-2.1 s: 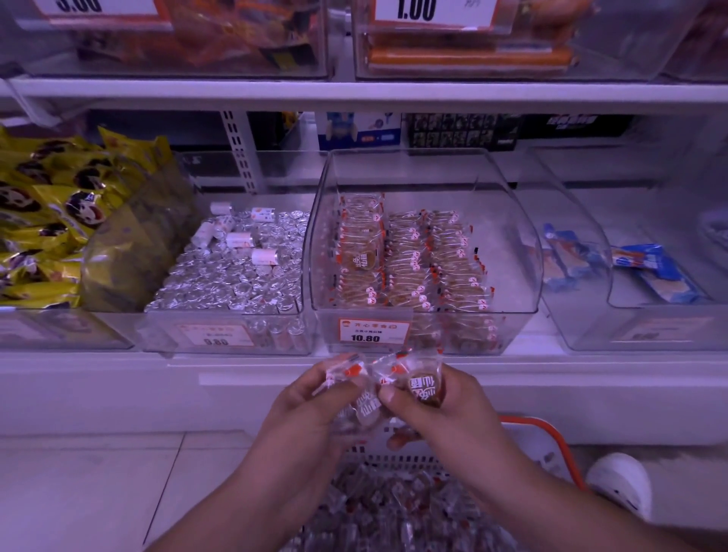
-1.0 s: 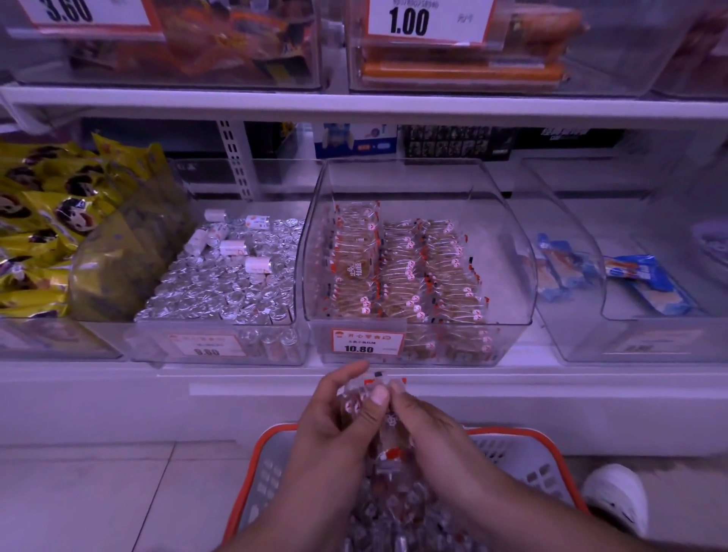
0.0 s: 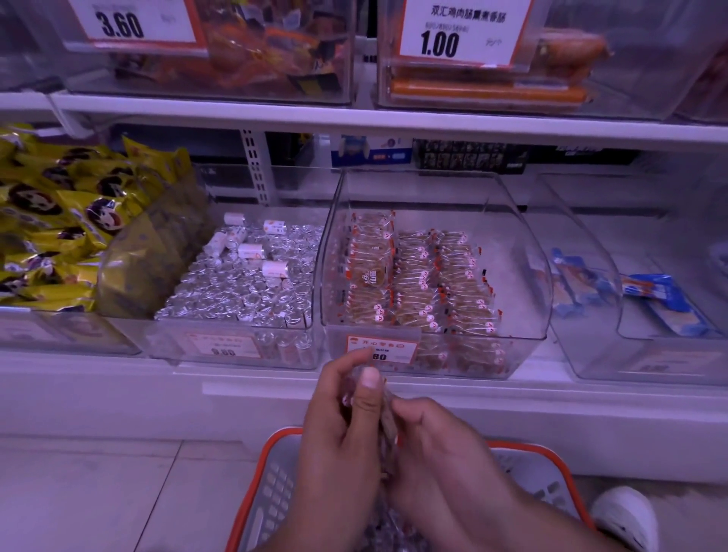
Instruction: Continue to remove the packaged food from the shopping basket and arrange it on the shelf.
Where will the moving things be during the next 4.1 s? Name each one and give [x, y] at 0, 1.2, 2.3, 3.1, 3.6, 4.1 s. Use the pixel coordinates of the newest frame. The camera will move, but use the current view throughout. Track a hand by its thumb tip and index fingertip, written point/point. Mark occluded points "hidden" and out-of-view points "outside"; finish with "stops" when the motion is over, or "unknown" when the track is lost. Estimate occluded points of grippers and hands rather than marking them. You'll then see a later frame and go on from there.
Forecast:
bunch of clear-wrapped hawthorn snacks: [381, 419] [360, 284] hidden hidden hidden hidden
left hand: [376, 375]/[380, 354] [314, 322]/[300, 275] [278, 534]/[296, 483] [263, 505]/[281, 470] [309, 467]/[312, 462] [302, 467]/[293, 486]
right hand: [376, 408]/[329, 402] [361, 302]/[354, 238] outside/[338, 530] outside/[306, 530] [329, 498]/[311, 474] [333, 507]/[331, 476]

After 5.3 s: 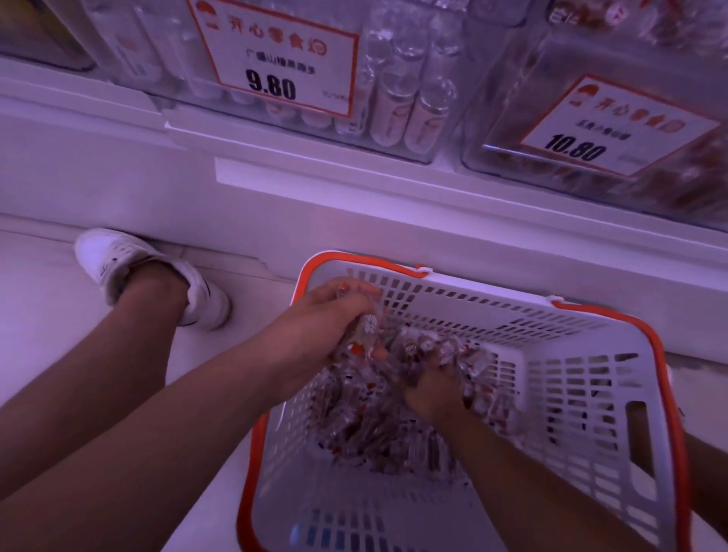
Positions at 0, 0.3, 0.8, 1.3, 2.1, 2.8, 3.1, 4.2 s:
bunch of clear-wrapped hawthorn snacks: [364, 332] [341, 322] [333, 320] [337, 300] [710, 335] outside hidden outside
left hand: [378, 308]/[390, 296] [350, 285]/[360, 284] [343, 279]/[347, 282] [345, 268]/[346, 270] outside outside unknown
right hand: [396, 380]/[436, 354] [399, 382]/[408, 342] [377, 392]/[354, 344] [401, 356]/[409, 355] outside/[702, 318] outside unknown

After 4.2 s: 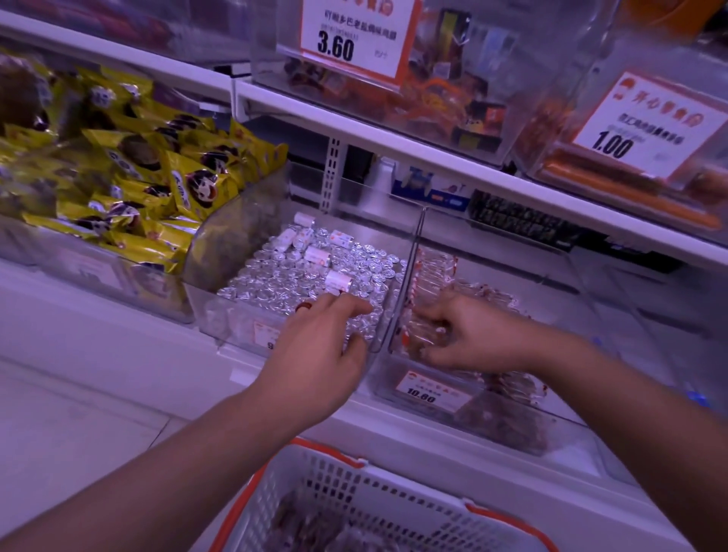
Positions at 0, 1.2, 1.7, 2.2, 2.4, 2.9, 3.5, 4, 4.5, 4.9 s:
bunch of clear-wrapped hawthorn snacks: hidden hidden hidden hidden hidden hidden hidden hidden outside [457, 533]
left hand: [355, 333]/[369, 304] [365, 343]/[377, 312] [371, 345]/[381, 321] [372, 354]/[394, 334] [389, 494]/[405, 485] outside outside outside outside [462, 487]/[446, 495]
right hand: [424, 355]/[427, 341] [429, 366]/[412, 292] [413, 351]/[410, 333] [485, 345]/[473, 341] outside/[399, 548] outside outside outside outside [478, 542]/[478, 519]

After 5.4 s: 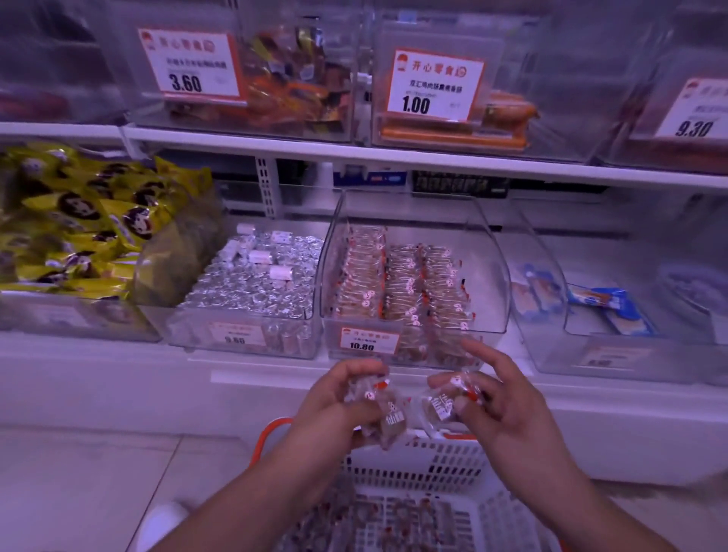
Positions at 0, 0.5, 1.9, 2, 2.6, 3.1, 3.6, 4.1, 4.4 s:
bunch of clear-wrapped hawthorn snacks: [392, 410] [399, 406] [403, 382] [405, 378] [274, 302] [261, 298] [299, 299] [335, 287] [340, 310]
left hand: [391, 415]/[387, 374] [401, 403]/[390, 371] [391, 379]/[409, 365] [389, 388]/[409, 376] [270, 289]/[283, 271] [266, 288]/[277, 273] [291, 305]/[304, 288] [321, 308]/[326, 288] [333, 322]/[332, 269]
right hand: [454, 399]/[451, 348] [415, 400]/[423, 357] [413, 397]/[390, 375] [411, 389]/[390, 374] [359, 302]/[348, 302] [360, 304]/[353, 304] [366, 273]/[360, 273] [378, 266]/[378, 255] [348, 299]/[343, 294]

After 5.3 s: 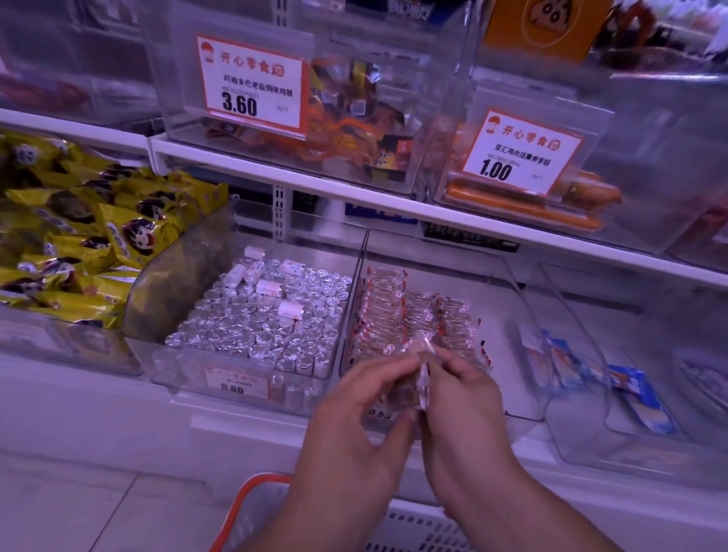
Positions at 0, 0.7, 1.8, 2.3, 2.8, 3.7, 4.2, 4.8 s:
bunch of clear-wrapped hawthorn snacks: [409, 381] [394, 356] [422, 293] [429, 292] stops
left hand: [411, 411]/[430, 359] [400, 343]/[405, 331] [356, 324]/[350, 287] [355, 334]/[357, 299] outside outside outside outside
right hand: [410, 348]/[403, 344] [393, 330]/[400, 325] [436, 291]/[433, 283] [452, 279]/[448, 268] outside outside outside outside

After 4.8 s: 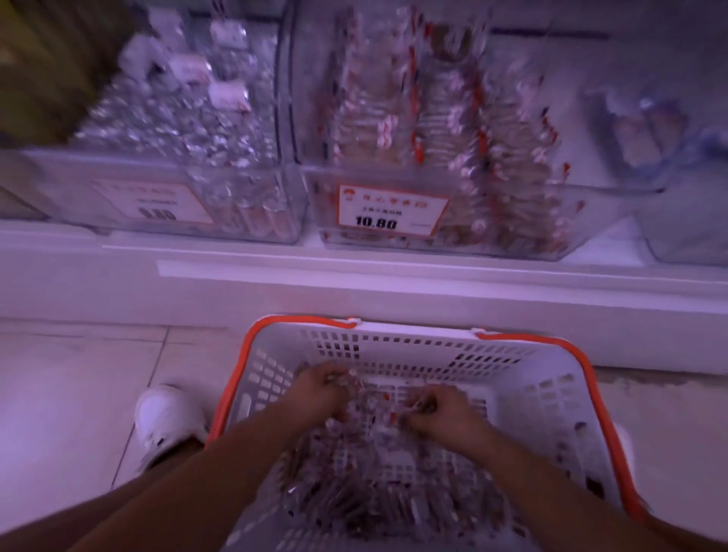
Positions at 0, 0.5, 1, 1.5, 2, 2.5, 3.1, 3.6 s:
bunch of clear-wrapped hawthorn snacks: [373, 404] [506, 316] [493, 284] [470, 273] [490, 269] [493, 264] [469, 264] [486, 283]
left hand: [354, 390]/[359, 383] [442, 285]/[483, 261] [499, 306]/[480, 217] [491, 206]/[477, 223] [506, 254]/[490, 216] [503, 216]/[483, 213] [460, 219]/[458, 208] [518, 250]/[510, 226]
right hand: [404, 424]/[411, 420] [566, 330]/[558, 294] [535, 276]/[553, 242] [541, 276]/[502, 260] [522, 265]/[532, 246] [527, 270]/[507, 253] [593, 311]/[571, 316] [500, 308]/[495, 250]

